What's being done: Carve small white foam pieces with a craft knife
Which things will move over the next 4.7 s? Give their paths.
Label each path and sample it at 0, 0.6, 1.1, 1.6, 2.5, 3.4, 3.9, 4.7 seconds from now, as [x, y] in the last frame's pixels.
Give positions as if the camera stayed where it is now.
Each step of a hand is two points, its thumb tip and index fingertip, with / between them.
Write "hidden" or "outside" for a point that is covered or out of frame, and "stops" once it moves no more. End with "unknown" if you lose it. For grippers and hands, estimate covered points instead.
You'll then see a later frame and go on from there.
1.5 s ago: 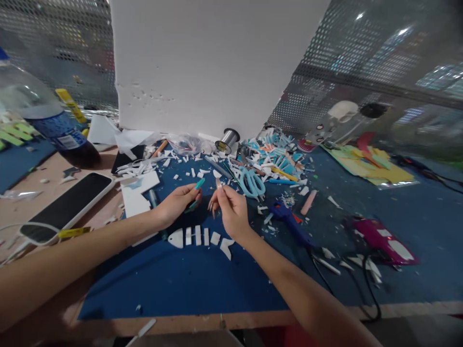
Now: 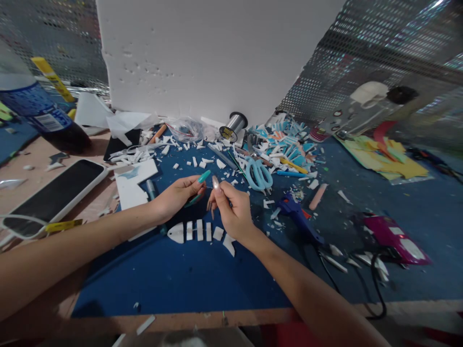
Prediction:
thin wire strand with tiny beads: [209, 188] [208, 189] [208, 189] [208, 189] [212, 195] [210, 193] [214, 193] [217, 194]
left hand: [206, 178]/[198, 193] [208, 180]/[199, 194] [208, 181]/[202, 194] [208, 181]/[200, 193] [204, 185]/[198, 199] [163, 141]/[168, 131] [157, 128]/[165, 123] [165, 145]/[172, 143]
right hand: [216, 187]/[214, 210] [213, 188]/[214, 210] [212, 188]/[216, 209] [212, 186]/[217, 208] [216, 183]/[207, 199] [214, 176]/[214, 192] [219, 173]/[218, 191] [222, 172]/[222, 189]

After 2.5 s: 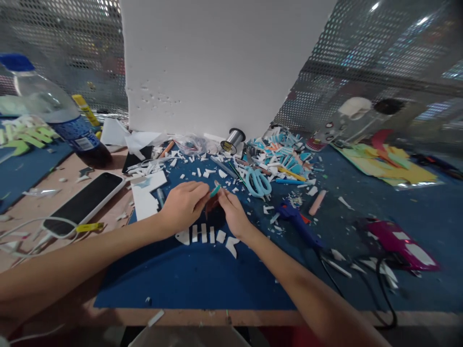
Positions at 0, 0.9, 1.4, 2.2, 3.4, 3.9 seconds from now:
left hand: [207, 191]/[202, 203] [171, 155]/[175, 147] [166, 144]/[173, 140] [173, 159]/[179, 157] [185, 163]/[182, 166] [184, 163]/[182, 167]
right hand: [216, 188]/[210, 203] [215, 183]/[216, 198] [219, 180]/[219, 197] [222, 180]/[223, 195] stops

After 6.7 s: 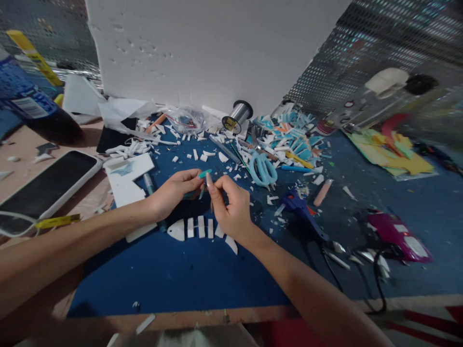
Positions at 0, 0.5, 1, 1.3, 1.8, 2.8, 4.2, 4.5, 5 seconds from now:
thin wire strand with tiny beads: [206, 188] [204, 190] [210, 185] [209, 182] [201, 188] [218, 197] [217, 200] [203, 186] [220, 191]
left hand: [206, 176]/[199, 188] [209, 180]/[202, 189] [198, 171]/[194, 180] [200, 166]/[198, 179] [193, 157]/[192, 171] [188, 159]/[187, 163] [197, 169]/[195, 174] [196, 171]/[195, 178] [165, 141]/[171, 139]
right hand: [210, 183]/[217, 201] [208, 182]/[220, 198] [218, 173]/[211, 194] [220, 172]/[209, 193] [208, 182]/[200, 195] [223, 170]/[224, 190] [224, 207]/[229, 206] [207, 177]/[208, 196] [226, 161]/[221, 184]

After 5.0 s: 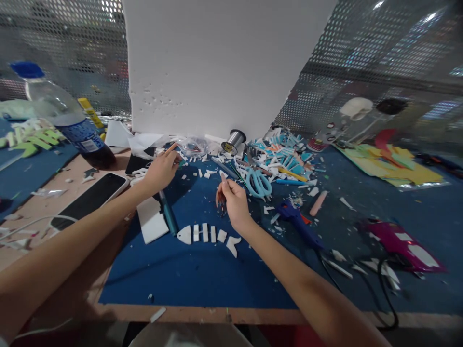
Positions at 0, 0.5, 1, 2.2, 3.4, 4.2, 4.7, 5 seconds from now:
thin wire strand with tiny beads: [219, 200] [221, 205] [221, 204] [217, 192] [208, 195] [206, 197] [207, 197] [205, 192]
left hand: [176, 163]/[180, 162] [185, 165]/[183, 162] [182, 165]/[184, 171] [209, 185]/[200, 200] [205, 185]/[199, 200] [207, 189]/[200, 200] [196, 183]/[189, 192] [185, 173]/[186, 182]
right hand: [222, 176]/[220, 195] [224, 175]/[221, 196] [225, 176]/[221, 197] [222, 179]/[221, 200] [212, 192]/[212, 211] [208, 192]/[213, 210] [207, 190]/[209, 208] [208, 190]/[209, 207]

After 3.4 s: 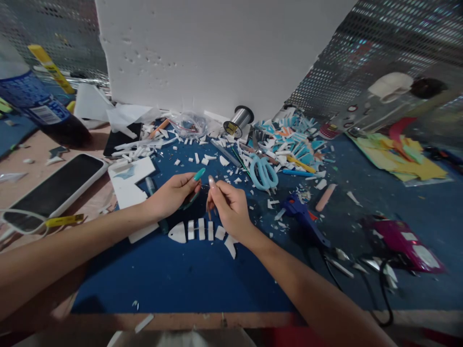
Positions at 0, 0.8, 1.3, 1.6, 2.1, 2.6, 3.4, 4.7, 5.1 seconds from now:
thin wire strand with tiny beads: [206, 188] [204, 190] [205, 190] [203, 184] [209, 196] [213, 198] [206, 202] [245, 180] [242, 185]
left hand: [202, 174]/[195, 192] [205, 179]/[196, 192] [192, 173]/[182, 183] [178, 159]/[179, 171] [188, 161]/[181, 174] [184, 161]/[176, 170] [201, 168]/[195, 170] [197, 179]/[192, 180] [196, 191]/[190, 182]
right hand: [211, 185]/[211, 207] [206, 184]/[211, 206] [205, 182]/[207, 202] [206, 182]/[206, 201] [240, 166]/[216, 183] [227, 168]/[223, 187] [216, 174]/[212, 190] [272, 159]/[257, 172] [267, 160]/[252, 176]

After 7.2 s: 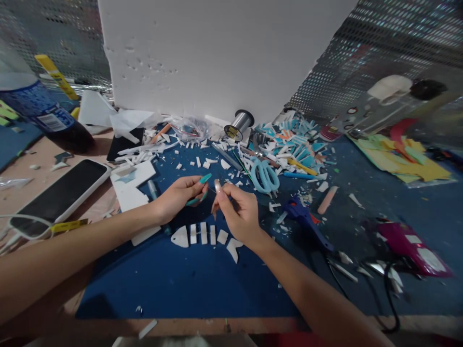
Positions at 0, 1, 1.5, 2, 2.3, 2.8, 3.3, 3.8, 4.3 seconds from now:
left hand: [209, 181]/[201, 195] [208, 178]/[201, 193] [209, 179]/[201, 194] [209, 179]/[202, 194] [210, 179]/[203, 194] [210, 180]/[202, 194] [209, 181]/[197, 196] [195, 180]/[194, 190] [198, 178]/[193, 188]
right hand: [219, 191]/[217, 211] [219, 188]/[214, 202] [219, 188]/[214, 206] [219, 189]/[214, 207] [219, 188]/[216, 207] [217, 189]/[220, 211] [213, 187]/[218, 206] [212, 183]/[210, 198] [220, 181]/[215, 202]

